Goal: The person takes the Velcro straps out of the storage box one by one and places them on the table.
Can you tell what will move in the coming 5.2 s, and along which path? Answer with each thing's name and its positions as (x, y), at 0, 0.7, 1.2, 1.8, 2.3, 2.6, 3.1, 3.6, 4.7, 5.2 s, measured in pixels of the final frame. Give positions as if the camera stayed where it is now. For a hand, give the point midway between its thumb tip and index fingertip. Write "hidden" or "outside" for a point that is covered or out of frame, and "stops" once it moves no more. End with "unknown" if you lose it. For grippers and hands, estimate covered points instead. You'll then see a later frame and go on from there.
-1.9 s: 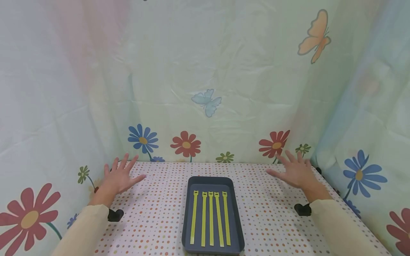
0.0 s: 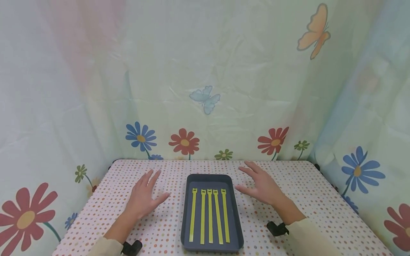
left hand: (173, 182) (188, 196) (193, 202) (194, 205) stops
right hand: (247, 178) (229, 186) (217, 195) (210, 203) (205, 208) (204, 209) (201, 211) stops

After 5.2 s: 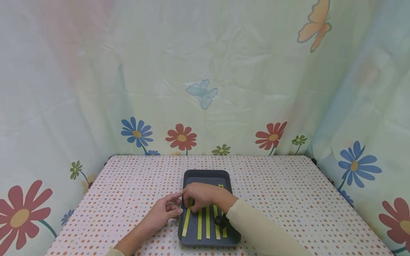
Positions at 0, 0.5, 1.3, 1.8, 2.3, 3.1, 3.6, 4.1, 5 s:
yellow Velcro strap: (189, 209) (189, 209) (189, 208) (189, 209) (192, 207) (201, 205) (202, 202) (204, 200) (208, 194)
right hand: (198, 210) (199, 211) (199, 210) (198, 210) (202, 208) (209, 206) (210, 202) (211, 199) (215, 191)

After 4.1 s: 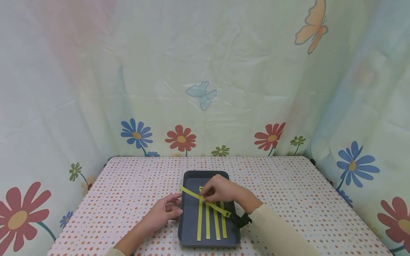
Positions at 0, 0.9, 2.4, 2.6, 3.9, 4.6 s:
yellow Velcro strap: (204, 201) (208, 194) (225, 190) (230, 192) (247, 205) (246, 206)
right hand: (211, 199) (215, 192) (234, 184) (239, 185) (255, 198) (254, 199)

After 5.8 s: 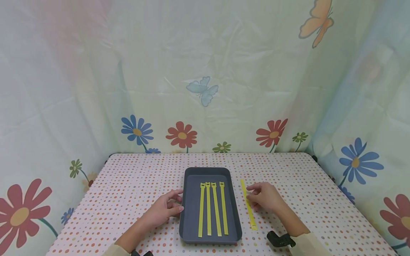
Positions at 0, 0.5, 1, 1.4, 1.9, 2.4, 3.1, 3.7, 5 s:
yellow Velcro strap: (202, 209) (202, 209) (202, 209) (202, 209) (202, 209) (202, 209) (202, 209) (199, 208) (194, 205)
right hand: (256, 194) (249, 187) (233, 185) (221, 190) (213, 195) (209, 201) (208, 206) (207, 205) (204, 205)

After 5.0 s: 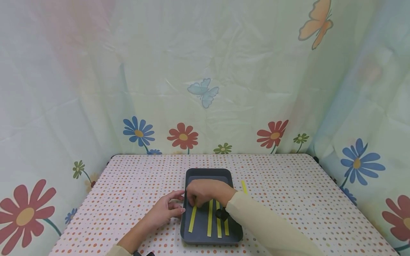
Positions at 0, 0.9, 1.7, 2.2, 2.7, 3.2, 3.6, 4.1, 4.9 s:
yellow Velcro strap: (195, 206) (196, 205) (205, 203) (208, 202) (212, 201) (214, 200) (214, 198) (217, 195) (235, 193)
right hand: (205, 206) (205, 206) (212, 202) (214, 201) (219, 200) (221, 197) (221, 195) (224, 189) (243, 187)

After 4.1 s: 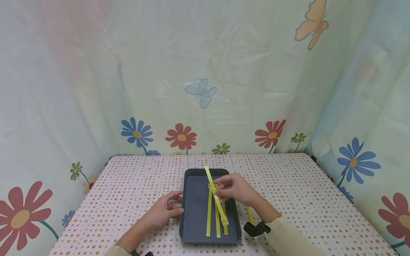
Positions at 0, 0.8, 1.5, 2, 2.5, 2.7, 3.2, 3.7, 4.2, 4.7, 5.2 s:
yellow Velcro strap: (215, 195) (233, 193) (249, 196) (256, 199) (258, 201) (258, 201) (257, 203) stops
right hand: (223, 189) (241, 187) (257, 189) (264, 193) (266, 195) (266, 196) (265, 196) (265, 197) (265, 198) (265, 197) (262, 192)

